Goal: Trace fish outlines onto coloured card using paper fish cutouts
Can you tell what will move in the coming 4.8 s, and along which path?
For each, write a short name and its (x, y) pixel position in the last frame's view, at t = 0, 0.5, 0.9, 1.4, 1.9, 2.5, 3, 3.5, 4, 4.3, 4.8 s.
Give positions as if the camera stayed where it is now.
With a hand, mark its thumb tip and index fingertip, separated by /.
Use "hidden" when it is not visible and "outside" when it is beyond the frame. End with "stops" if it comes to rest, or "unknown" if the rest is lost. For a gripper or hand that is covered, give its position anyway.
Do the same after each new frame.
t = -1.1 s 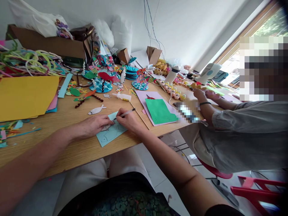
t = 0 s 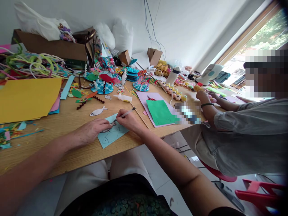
pen with black cap: (126, 114) (125, 115) (122, 115) (121, 115) (121, 116) (121, 116) (118, 116) (117, 115) (116, 116) (118, 115) (116, 116)
left hand: (103, 128)/(113, 130) (102, 128)/(111, 131) (103, 130)/(112, 131) (99, 133)/(110, 131) (99, 132)/(110, 131) (99, 131)/(110, 131) (99, 133)/(110, 132) (100, 134)/(111, 130) (97, 135)/(110, 131) stops
right hand: (118, 120)/(118, 120) (116, 120)/(116, 121) (114, 122)/(114, 122) (113, 122)/(112, 122) (112, 123)/(112, 123) (113, 121)/(112, 122) (110, 123)/(110, 123) (110, 122)/(110, 122) (109, 123)/(109, 122) (110, 122)/(110, 122) (108, 124)/(108, 124)

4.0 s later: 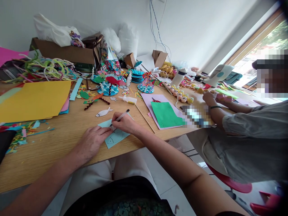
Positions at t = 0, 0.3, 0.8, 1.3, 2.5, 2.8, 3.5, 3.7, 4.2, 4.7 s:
pen with black cap: (121, 117) (123, 116) (120, 117) (120, 117) (121, 124) (122, 119) (119, 119) (118, 119) (116, 119) (114, 120)
left hand: (102, 135)/(114, 131) (102, 135)/(114, 131) (103, 136)/(114, 131) (103, 136)/(114, 131) (111, 138)/(117, 131) (110, 139)/(116, 132) (114, 139)/(117, 133) (113, 140)/(117, 134) stops
right hand: (114, 123)/(113, 123) (115, 123)/(114, 123) (113, 124)/(113, 124) (112, 122)/(111, 123) (113, 124)/(112, 124) (113, 122)/(113, 123) (112, 126)/(112, 125) (112, 126)/(111, 126) (108, 128)/(108, 128) (108, 129)/(108, 129)

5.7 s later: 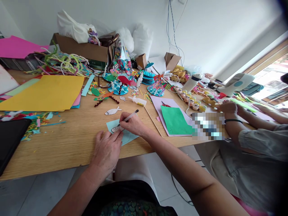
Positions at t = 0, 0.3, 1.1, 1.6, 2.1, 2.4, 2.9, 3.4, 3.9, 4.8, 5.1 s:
pen with black cap: (129, 118) (128, 117) (122, 120) (138, 114) (148, 135) (147, 138) (147, 137) (148, 138) (147, 137) (154, 135) (139, 129)
white paper fish with drawn scales: (117, 129) (117, 129) (116, 131) (120, 128) (122, 128) (122, 128) (123, 127) (122, 126) (100, 113) (95, 117) (93, 118)
left hand: (120, 140)/(123, 133) (120, 141)/(123, 133) (119, 141)/(123, 135) (119, 140)/(123, 134) (119, 130)/(121, 127) (120, 128)/(119, 127) (123, 128)/(122, 126) (120, 129)/(120, 125) (103, 110)/(101, 108) (104, 121)/(109, 125) (100, 133)/(111, 136)
right hand: (122, 124)/(121, 124) (121, 124)/(120, 124) (116, 128)/(116, 128) (126, 117)/(126, 118) (140, 129)/(137, 127) (141, 131)/(137, 128) (141, 132)/(137, 128) (141, 132)/(137, 128) (142, 132)/(138, 128) (143, 129)/(139, 128) (129, 128)/(127, 128)

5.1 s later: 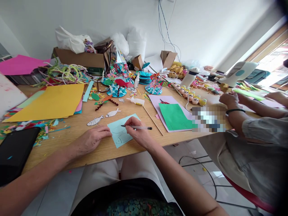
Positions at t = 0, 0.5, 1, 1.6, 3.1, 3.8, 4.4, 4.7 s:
pen with black cap: (137, 127) (128, 128) stops
right hand: (128, 128)/(126, 127) (122, 129)/(120, 129) (121, 129)/(119, 130) (123, 131)/(122, 133) (123, 132)/(122, 133) (121, 130)/(120, 131) stops

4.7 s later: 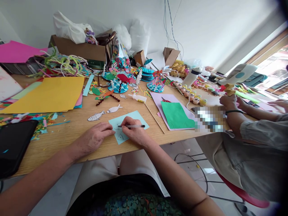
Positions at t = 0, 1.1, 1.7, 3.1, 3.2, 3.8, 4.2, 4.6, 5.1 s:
pen with black cap: (132, 126) (131, 127) (131, 127) (132, 127) (132, 127) (131, 127) (134, 126) (132, 126) (137, 120)
right hand: (124, 127)/(122, 129) (123, 128)/(122, 129) (123, 128)/(122, 129) (123, 128)/(123, 129) (123, 128)/(122, 129) (123, 128)/(123, 129) (125, 126)/(125, 127) (123, 127)/(122, 128) (128, 123)/(127, 123)

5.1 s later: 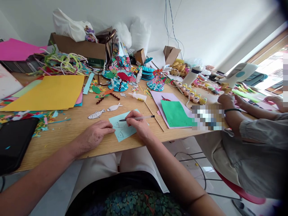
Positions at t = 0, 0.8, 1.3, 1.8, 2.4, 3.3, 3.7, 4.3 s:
pen with black cap: (137, 118) (131, 123) (130, 124) stops
right hand: (128, 120)/(127, 120) (121, 124)/(121, 125) stops

